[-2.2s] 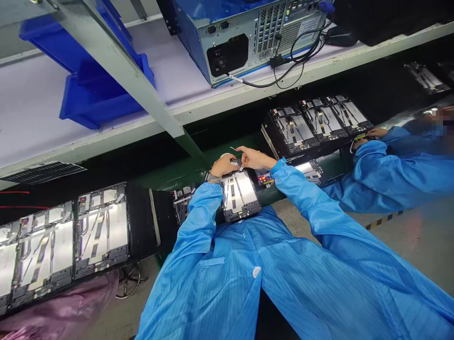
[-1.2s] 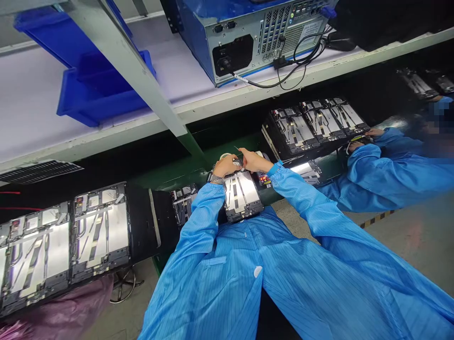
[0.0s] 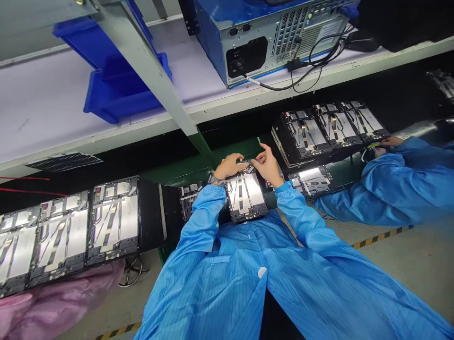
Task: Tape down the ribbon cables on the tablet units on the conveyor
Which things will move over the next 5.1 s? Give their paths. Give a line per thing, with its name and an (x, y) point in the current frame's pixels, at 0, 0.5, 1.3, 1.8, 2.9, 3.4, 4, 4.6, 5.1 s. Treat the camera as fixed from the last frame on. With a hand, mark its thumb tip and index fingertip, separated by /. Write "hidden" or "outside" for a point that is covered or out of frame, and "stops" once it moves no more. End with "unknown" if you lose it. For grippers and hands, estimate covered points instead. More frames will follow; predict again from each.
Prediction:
small strip of white tape: (259, 141) (219, 157) (216, 161) (221, 160) (224, 175) (224, 177) (225, 174) hidden hidden
left hand: (247, 164)/(244, 158) (222, 177)/(218, 170) (226, 175)/(222, 168) (227, 174)/(221, 167) (226, 175)/(225, 171) (226, 175)/(227, 172) (227, 174)/(227, 172) (227, 173)/(225, 165) (229, 201)/(226, 192)
right hand: (252, 161)/(259, 144) (231, 171)/(222, 158) (230, 171)/(220, 163) (232, 171)/(224, 161) (234, 178)/(229, 176) (235, 180)/(229, 180) (234, 181)/(228, 178) (290, 181)/(287, 184) (258, 198)/(259, 185)

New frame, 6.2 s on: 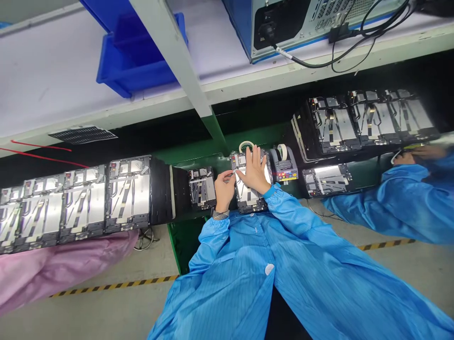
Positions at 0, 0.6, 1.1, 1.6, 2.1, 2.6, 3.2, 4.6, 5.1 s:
open tablet unit with ribbon cables: (252, 180) (252, 180) (252, 180) (252, 180) (252, 180) (252, 180) (252, 180) (201, 190) (199, 188)
left hand: (234, 175)/(233, 172) (233, 176)/(231, 170) (234, 177)/(233, 169) (231, 172)/(231, 170) (235, 169)/(230, 169) (233, 171)/(232, 172) (233, 180)/(232, 177) (192, 202)/(188, 198) (195, 206)/(195, 207)
right hand: (237, 169)/(247, 147) (237, 169)/(244, 146) (238, 170)/(243, 148) (239, 170)/(243, 147) (272, 172)/(282, 155) (240, 170)/(249, 148) (252, 169)/(265, 148) (265, 188)/(263, 182) (272, 185)/(270, 180)

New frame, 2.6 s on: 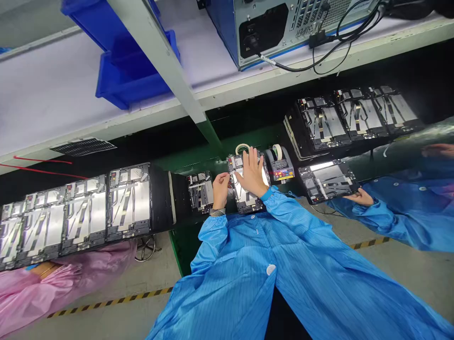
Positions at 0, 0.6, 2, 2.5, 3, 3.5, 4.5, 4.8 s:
open tablet unit with ribbon cables: (249, 182) (249, 180) (200, 193) (198, 192) (200, 188) stops
left hand: (230, 173)/(229, 174) (231, 181)/(229, 179) (192, 207)/(188, 203) (196, 210)/(196, 211) (196, 209)/(196, 215) (206, 205)/(210, 210) (245, 177)/(235, 168) (253, 173)/(239, 158)
right hand: (237, 171)/(245, 149) (248, 169)/(260, 149) (262, 187)/(260, 182) (269, 183)/(267, 178) (286, 181)/(286, 179) (284, 183)/(285, 184) (280, 182)/(286, 184) (280, 183)/(285, 184)

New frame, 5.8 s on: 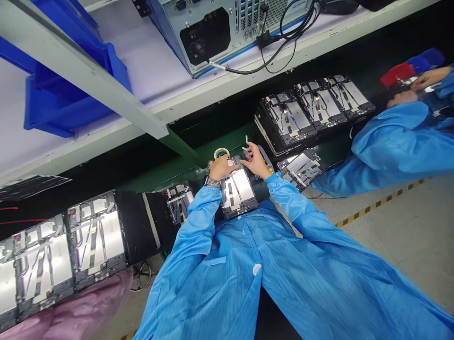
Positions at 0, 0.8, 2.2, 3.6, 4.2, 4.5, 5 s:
small strip of white tape: (247, 139) (234, 136) (235, 141) (245, 143) (209, 156) stops
left hand: (238, 165)/(230, 156) (237, 165)/(230, 158) (238, 165)/(230, 158) (218, 156)/(217, 152) (214, 178)/(209, 172) (215, 175)/(211, 171) (215, 174)/(210, 170)
right hand: (242, 161)/(247, 143) (239, 163)/(235, 139) (240, 165)/(234, 144) (238, 168)/(244, 147) (219, 172)/(210, 160) stops

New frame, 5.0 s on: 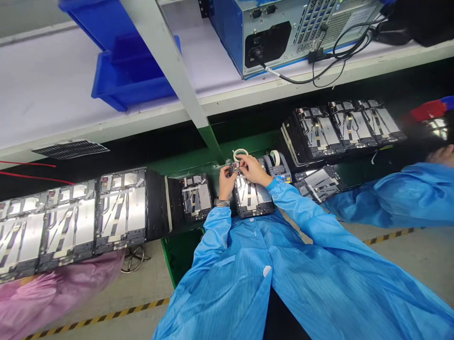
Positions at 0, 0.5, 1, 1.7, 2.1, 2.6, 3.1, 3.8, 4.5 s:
small strip of white tape: (234, 153) (237, 169) (235, 170) (235, 170) (234, 171) (237, 167) hidden hidden hidden
right hand: (242, 168)/(236, 159) (242, 181)/(239, 173) (242, 181)/(240, 173) (241, 178)/(239, 173) (242, 175)/(238, 173) (249, 174)/(241, 169) (249, 173)/(241, 171) (270, 189)/(269, 179) (239, 177)/(246, 156)

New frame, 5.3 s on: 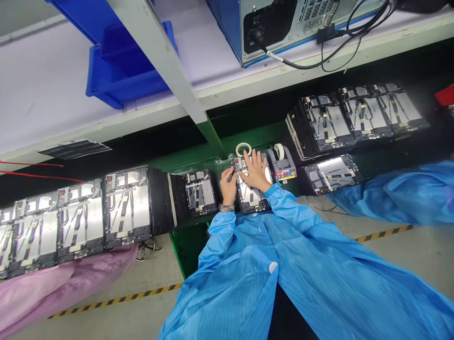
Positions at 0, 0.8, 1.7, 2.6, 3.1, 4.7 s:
open tablet unit with ribbon cables: (253, 183) (253, 183) (242, 180) (197, 193) stops
left hand: (236, 172)/(235, 166) (238, 170)/(232, 166) (222, 190)/(219, 181) (189, 213)/(190, 215) (186, 212)/(189, 220) (263, 168)/(258, 160)
right hand: (242, 173)/(245, 151) (239, 172)/(243, 150) (254, 187)/(256, 172) (203, 192)/(206, 184) (223, 223)/(219, 218) (287, 187)/(294, 187)

